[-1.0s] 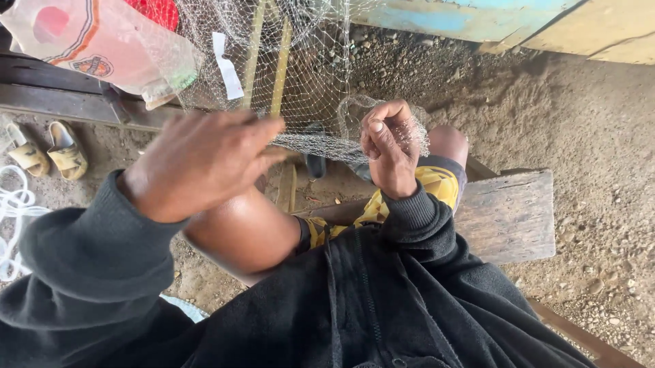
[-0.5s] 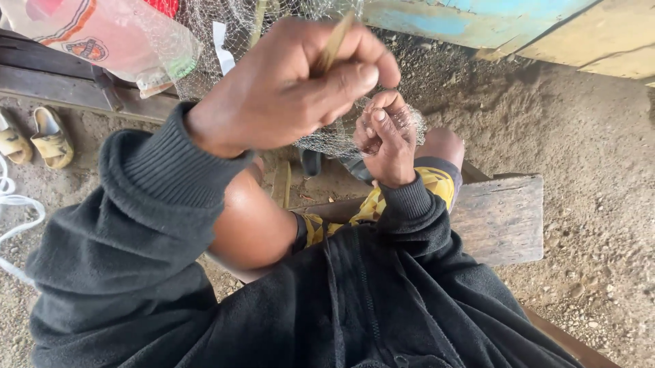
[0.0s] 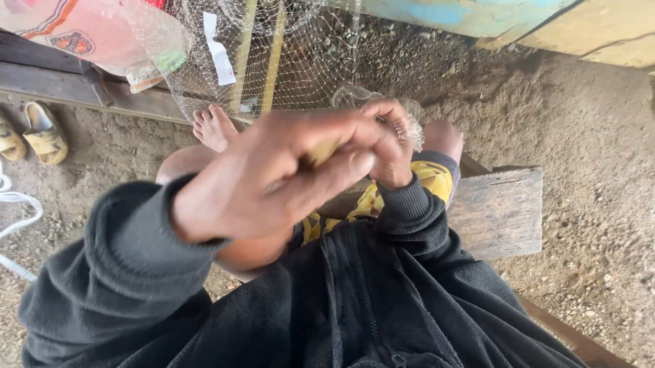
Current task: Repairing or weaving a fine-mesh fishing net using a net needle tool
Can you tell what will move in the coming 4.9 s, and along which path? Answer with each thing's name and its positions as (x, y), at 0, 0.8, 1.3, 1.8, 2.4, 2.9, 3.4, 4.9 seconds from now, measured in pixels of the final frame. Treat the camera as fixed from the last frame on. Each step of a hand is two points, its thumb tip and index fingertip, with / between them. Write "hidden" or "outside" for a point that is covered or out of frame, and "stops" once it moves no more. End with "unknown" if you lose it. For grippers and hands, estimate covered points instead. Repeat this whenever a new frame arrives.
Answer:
wooden net needle: (318, 153) (197, 329) (240, 345) (329, 298) (421, 257) (353, 122) (377, 117) (340, 153)
fine-mesh white fishing net: (317, 87) (317, 116) (314, 115) (318, 101) (327, 95) (331, 87) (324, 73) (305, 67)
left hand: (370, 161)/(393, 171) (258, 287)/(279, 269) (272, 308)/(301, 286) (353, 292)/(380, 272) (461, 261)/(474, 222) (338, 123)/(339, 125) (377, 125)/(376, 110) (405, 158)/(426, 167)
right hand: (370, 128)/(369, 111) (343, 156)/(343, 147) (344, 164)/(341, 156) (350, 135)/(359, 131) (372, 121)/(374, 117) (392, 120)/(383, 115) (379, 116)/(371, 123) (359, 143)/(357, 126)

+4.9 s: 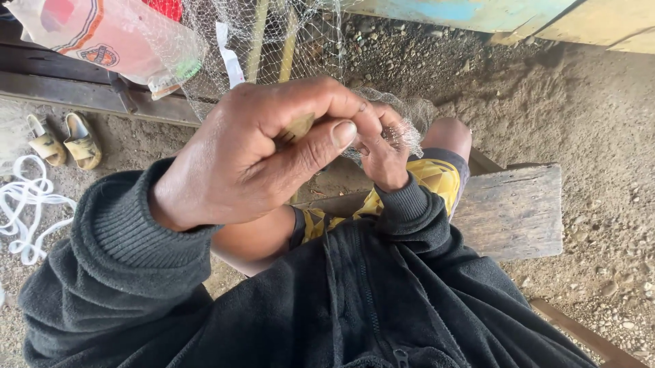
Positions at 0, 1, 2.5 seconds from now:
wooden net needle: (297, 129) (265, 165) (304, 113)
fine-mesh white fishing net: (307, 66) (303, 60) (303, 87)
left hand: (353, 130)/(385, 143) (349, 130)/(378, 132) (290, 119)/(286, 104)
right hand: (363, 140)/(359, 122) (339, 132)/(347, 114) (322, 119)/(320, 114)

